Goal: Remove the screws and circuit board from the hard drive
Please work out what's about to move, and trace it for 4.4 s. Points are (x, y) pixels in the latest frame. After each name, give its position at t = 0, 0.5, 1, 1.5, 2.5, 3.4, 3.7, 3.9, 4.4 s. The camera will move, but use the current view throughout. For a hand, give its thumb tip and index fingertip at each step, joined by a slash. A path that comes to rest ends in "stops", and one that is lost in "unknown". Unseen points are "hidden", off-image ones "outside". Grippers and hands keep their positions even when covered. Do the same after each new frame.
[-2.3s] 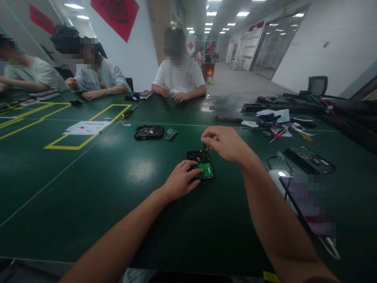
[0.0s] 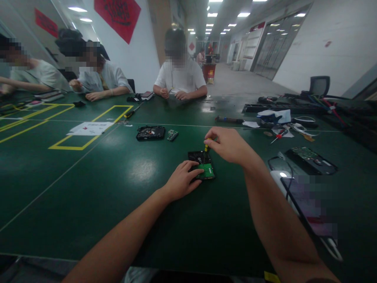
right hand: (207, 141)/(206, 142) (205, 141)/(203, 144) (207, 141)/(206, 142) (202, 145)/(199, 147) (206, 143)/(201, 144) (205, 143)/(201, 145) (208, 143)/(200, 142) (209, 143)/(199, 143) (201, 143)/(200, 146)

